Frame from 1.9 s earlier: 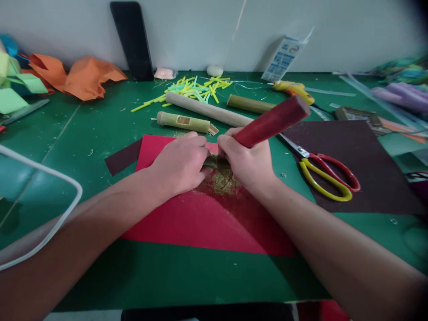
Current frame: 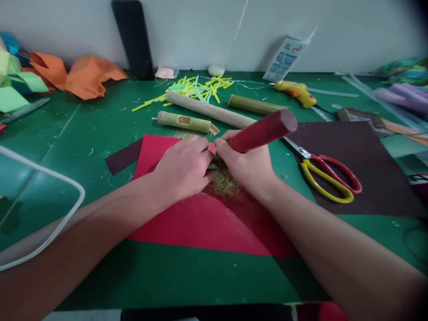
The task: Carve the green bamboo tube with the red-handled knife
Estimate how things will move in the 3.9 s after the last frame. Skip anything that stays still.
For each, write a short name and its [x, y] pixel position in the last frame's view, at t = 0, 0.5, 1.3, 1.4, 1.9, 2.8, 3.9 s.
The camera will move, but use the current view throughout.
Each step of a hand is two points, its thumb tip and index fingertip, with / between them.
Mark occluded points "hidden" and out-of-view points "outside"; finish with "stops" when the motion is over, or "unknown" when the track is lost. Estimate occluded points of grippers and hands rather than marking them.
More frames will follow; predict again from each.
right hand: [217, 143]/[222, 152] [221, 146]/[233, 154] [222, 145]/[233, 153] [223, 146]/[235, 154] [221, 143]/[229, 152] [221, 148]/[232, 156] [222, 140]/[231, 151]

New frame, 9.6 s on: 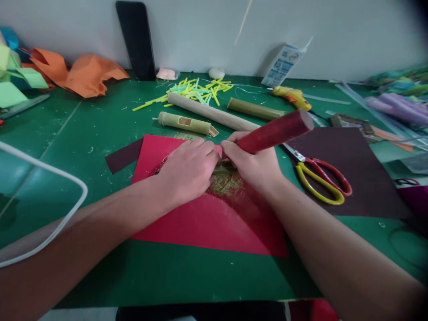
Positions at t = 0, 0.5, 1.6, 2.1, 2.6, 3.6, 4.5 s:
red-handled carving knife: [265, 136] [267, 142] [268, 139] [262, 139] [258, 139] [256, 133] [261, 137]
right hand: [223, 143]/[229, 155] [221, 147]/[227, 160] [223, 145]/[227, 158] [220, 152]/[228, 163] [219, 146]/[225, 157] [221, 150]/[230, 158] [221, 145]/[229, 157]

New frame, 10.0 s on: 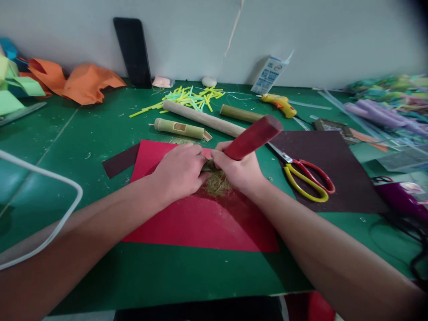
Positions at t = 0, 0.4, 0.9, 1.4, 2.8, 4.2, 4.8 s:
red-handled carving knife: [247, 142] [248, 141] [250, 141] [241, 134] [283, 142] [255, 153] [255, 152]
dark green bamboo tube: [207, 167] [205, 166] [205, 165] [206, 166] [213, 173] [208, 178] [208, 178]
left hand: [207, 171]/[203, 165] [206, 171]/[202, 163] [206, 171]/[201, 165] [205, 171]/[202, 162] [209, 178]/[200, 177] [201, 179]/[206, 173] [200, 180]/[202, 175]
right hand: [212, 153]/[222, 163] [213, 147]/[219, 158] [214, 147]/[220, 159] [210, 146]/[219, 153] [237, 136]/[238, 152] [216, 164]/[219, 168] [221, 164]/[224, 170]

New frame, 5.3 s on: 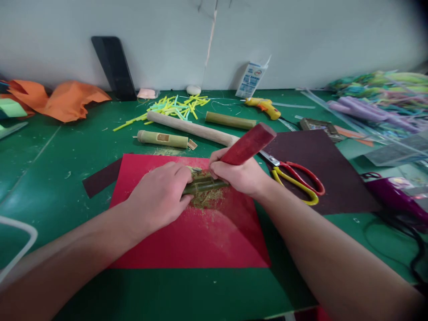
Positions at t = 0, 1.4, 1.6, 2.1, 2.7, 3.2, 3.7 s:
red-handled carving knife: [243, 149] [233, 164] [233, 161] [229, 158] [225, 162] [223, 152] [224, 148]
dark green bamboo tube: [195, 186] [190, 187] [190, 184] [190, 184] [186, 182] [189, 183] [191, 182]
left hand: [185, 191]/[185, 186] [189, 190]/[185, 184] [189, 189]/[185, 184] [190, 188]/[186, 182] [190, 186]/[186, 183] [191, 186]/[191, 181] [192, 186]/[194, 181]
right hand: [210, 168]/[219, 176] [195, 171]/[203, 180] [193, 168]/[201, 178] [193, 167]/[199, 176] [190, 170]/[196, 177] [194, 168]/[202, 174] [196, 168]/[203, 174]

